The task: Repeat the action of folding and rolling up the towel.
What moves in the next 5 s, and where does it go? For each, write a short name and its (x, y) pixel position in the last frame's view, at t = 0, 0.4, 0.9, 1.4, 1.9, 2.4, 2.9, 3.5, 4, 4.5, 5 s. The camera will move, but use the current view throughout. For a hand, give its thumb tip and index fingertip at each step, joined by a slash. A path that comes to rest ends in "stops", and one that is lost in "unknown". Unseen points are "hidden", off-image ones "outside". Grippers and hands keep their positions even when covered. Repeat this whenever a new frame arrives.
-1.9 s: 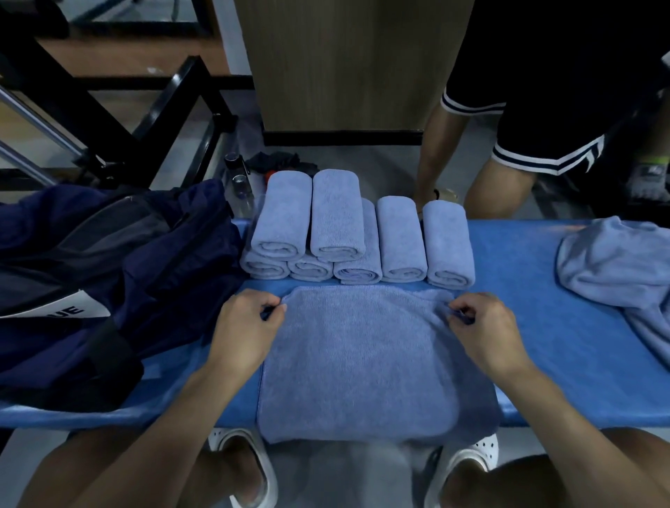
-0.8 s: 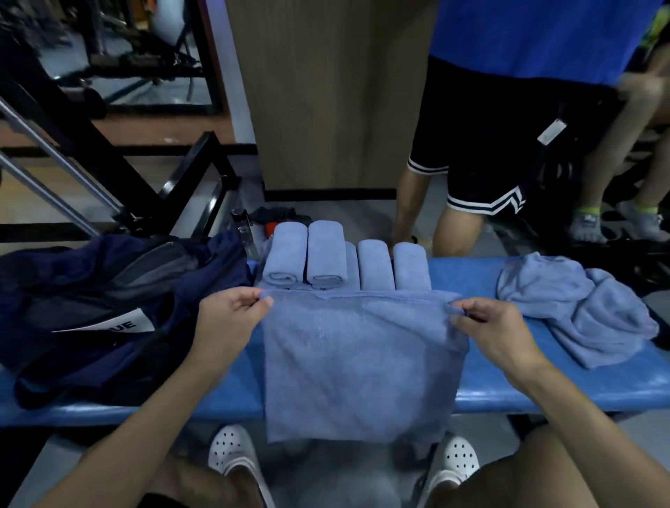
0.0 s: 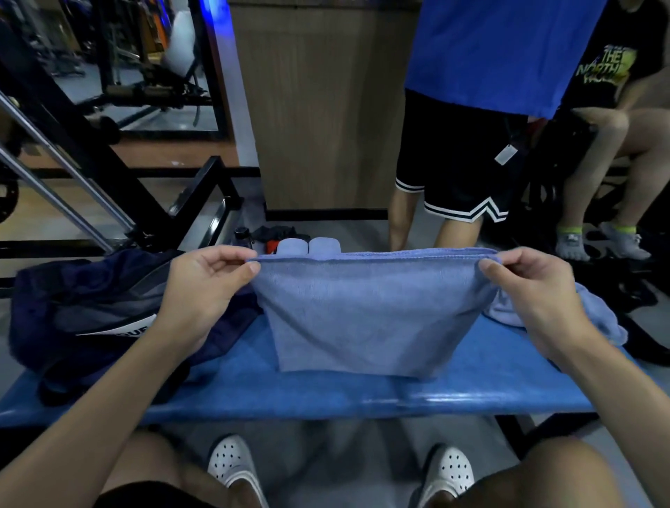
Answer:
light blue towel: (368, 314) (369, 314) (370, 318) (371, 317) (370, 339) (362, 277) (353, 387) (354, 369) stops
left hand: (256, 265)/(256, 258) (259, 252)/(263, 254) (254, 261)/(256, 238) (253, 263)/(257, 252) (245, 275)/(251, 281) (243, 227)/(250, 233) (253, 406)/(252, 407) (273, 332)/(276, 338) (279, 328)/(278, 336) (296, 329)/(293, 322) (320, 370)/(320, 339)
right hand: (479, 255)/(489, 267) (479, 265)/(484, 263) (491, 261)/(493, 259) (498, 254)/(491, 264) (497, 283)/(495, 288) (487, 240)/(491, 243) (464, 418)/(471, 423) (427, 331)/(428, 338) (417, 328)/(419, 335) (410, 329)/(418, 323) (384, 361)/(389, 339)

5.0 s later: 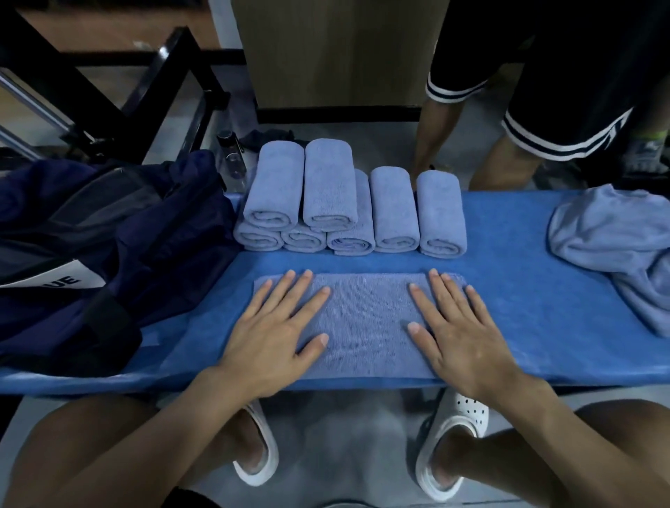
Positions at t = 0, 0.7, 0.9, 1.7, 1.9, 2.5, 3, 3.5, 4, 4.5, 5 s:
light blue towel: (364, 326) (368, 327) (370, 326) (360, 345) (357, 341) (341, 336) (342, 331) (338, 329) (338, 340) (338, 345) (336, 346)
left hand: (324, 333)/(323, 288) (334, 335)/(336, 291) (335, 328)/(339, 286) (353, 346)/(348, 304) (345, 347)/(345, 308) (320, 323)/(311, 312) (318, 276)/(307, 279) (299, 274)/(298, 275) (299, 286)/(293, 281) (287, 311)/(303, 300) (296, 319)/(301, 314)
right hand: (412, 322)/(418, 287) (415, 320)/(416, 292) (422, 327)/(424, 299) (410, 333)/(410, 313) (397, 330)/(399, 311) (370, 298)/(379, 277) (376, 279)/(393, 283) (375, 271)/(381, 259) (381, 297)/(378, 290) (381, 317)/(367, 302) (368, 323)/(376, 315)

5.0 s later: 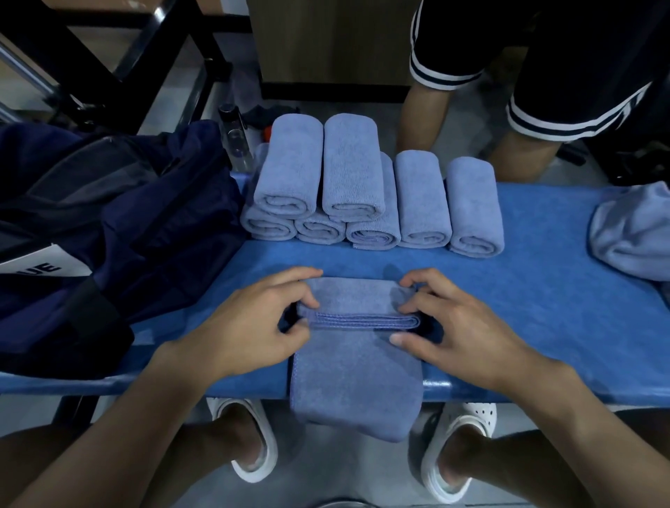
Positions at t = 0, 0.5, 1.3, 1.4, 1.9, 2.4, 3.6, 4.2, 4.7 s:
light blue towel: (357, 354) (358, 353) (360, 341) (361, 346) (360, 357) (356, 303) (384, 302) (462, 208) (425, 159)
left hand: (312, 322)/(317, 315) (324, 322)/(319, 268) (335, 310)/(331, 277) (337, 310)/(330, 291) (332, 339)/(326, 300) (327, 301)/(328, 253) (358, 304)/(342, 248) (450, 171)/(437, 177) (373, 141)/(372, 125)
right hand: (396, 331)/(402, 320) (393, 327)/(402, 258) (394, 319)/(406, 286) (393, 324)/(407, 298) (396, 339)/(398, 278) (396, 301)/(400, 254) (405, 342)/(428, 311) (491, 204)/(494, 176) (422, 140)/(449, 119)

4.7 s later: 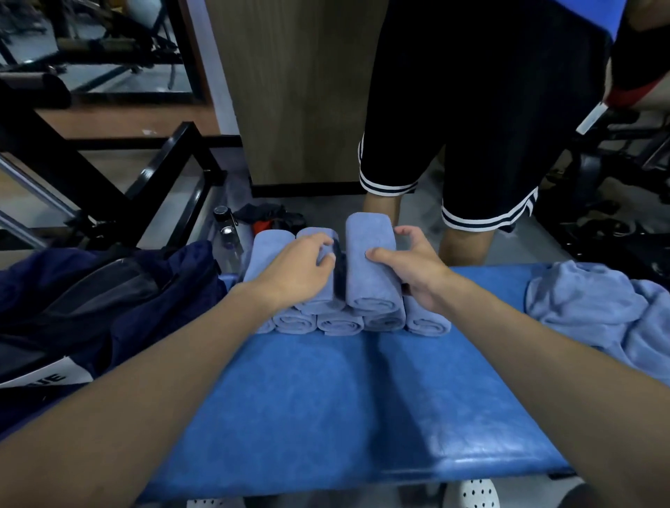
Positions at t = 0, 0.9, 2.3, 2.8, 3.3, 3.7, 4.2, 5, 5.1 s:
light blue towel: (584, 304) (584, 304) (558, 300) (563, 300) (555, 298) (484, 338) (366, 395) (390, 386) (397, 381)
left hand: (330, 253)/(330, 238) (361, 308)/(352, 260) (553, 330)/(539, 321) (562, 328)/(554, 324) (557, 285)/(551, 286) (530, 302)/(533, 307) (389, 340)/(381, 348) (344, 375)/(341, 360) (337, 373)/(331, 359)
right hand: (367, 249)/(388, 231) (362, 281)/(368, 252) (615, 345)/(621, 354) (643, 346)/(661, 367) (616, 365)/(631, 366) (561, 374)/(560, 351) (457, 387)/(461, 403) (495, 346)/(485, 337) (507, 349)/(503, 338)

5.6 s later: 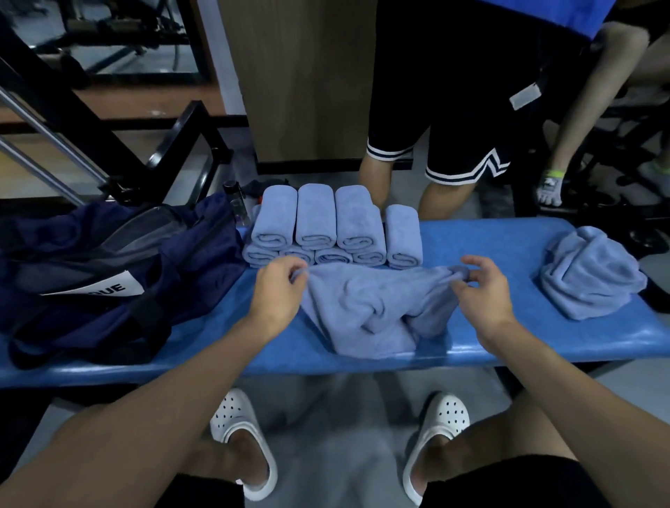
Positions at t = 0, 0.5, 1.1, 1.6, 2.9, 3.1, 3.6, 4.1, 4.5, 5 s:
light blue towel: (375, 308) (375, 306) (384, 267) (362, 308) (357, 273) (367, 258) (354, 244) (349, 237) (359, 252) (365, 289)
left hand: (302, 274)/(308, 276) (324, 310)/(306, 324) (276, 205)/(283, 217) (294, 283)/(273, 299) (258, 188)/(274, 191) (246, 171)/(261, 176) (234, 161)/(250, 141) (214, 161)/(214, 143) (218, 175)/(221, 177) (228, 182)/(232, 189)
right hand: (458, 278)/(462, 259) (438, 294)/(441, 284) (497, 238)/(482, 234) (440, 296)/(445, 294) (476, 212)/(469, 204) (482, 206)/(485, 194) (489, 191)/(487, 180) (506, 179)/(499, 179) (527, 177)/(516, 182) (522, 185)/(528, 194)

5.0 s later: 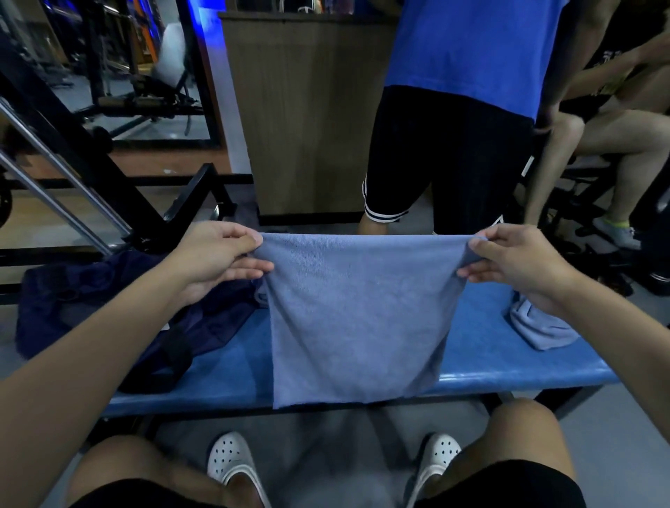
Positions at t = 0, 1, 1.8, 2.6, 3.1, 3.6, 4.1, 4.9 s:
light blue towel: (361, 316) (352, 360) (353, 359) (354, 360) (354, 361) (354, 360) (357, 357) (363, 313)
left hand: (260, 237)/(262, 242) (279, 351)/(278, 368) (297, 318)/(288, 319) (295, 320)/(289, 332) (295, 324)/(291, 330) (294, 324)/(298, 324) (291, 321)/(292, 318) (262, 263)/(264, 260)
right hand: (470, 239)/(473, 246) (438, 366)/(435, 372) (411, 320)/(411, 317) (411, 325)/(412, 331) (409, 327)/(412, 333) (416, 320)/(412, 316) (427, 326)/(424, 323) (470, 272)/(478, 268)

